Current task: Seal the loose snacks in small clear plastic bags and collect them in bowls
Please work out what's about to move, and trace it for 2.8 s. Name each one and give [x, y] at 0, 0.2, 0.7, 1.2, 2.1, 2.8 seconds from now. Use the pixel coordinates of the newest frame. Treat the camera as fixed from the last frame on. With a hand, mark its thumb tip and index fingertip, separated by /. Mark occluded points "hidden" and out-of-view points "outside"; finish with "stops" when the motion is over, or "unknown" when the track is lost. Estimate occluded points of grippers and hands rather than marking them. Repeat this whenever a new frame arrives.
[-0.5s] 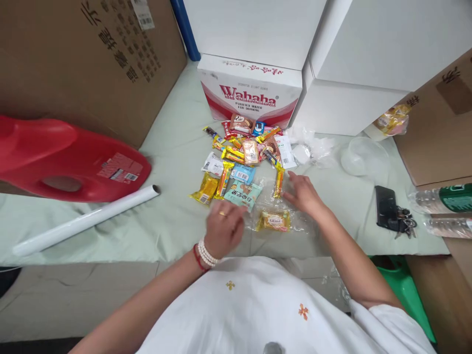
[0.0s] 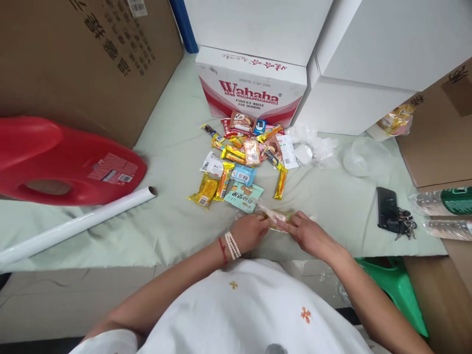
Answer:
clear plastic bag: [282, 219] [271, 226] [273, 221] [280, 219] [396, 177] [356, 151]
yellow wrapped cake with white label: [279, 219] [275, 220] [272, 221] [277, 218] [394, 175] [358, 151]
left hand: [266, 227]/[270, 227] [242, 218]/[251, 217] [264, 224]/[264, 226] [276, 219]/[270, 202] [242, 228]/[239, 228] [199, 243]/[199, 243]
right hand: [289, 229]/[273, 223] [291, 231]/[273, 224] [287, 229]/[270, 225] [297, 220]/[300, 214] [385, 183]/[402, 174] [391, 146]/[394, 154]

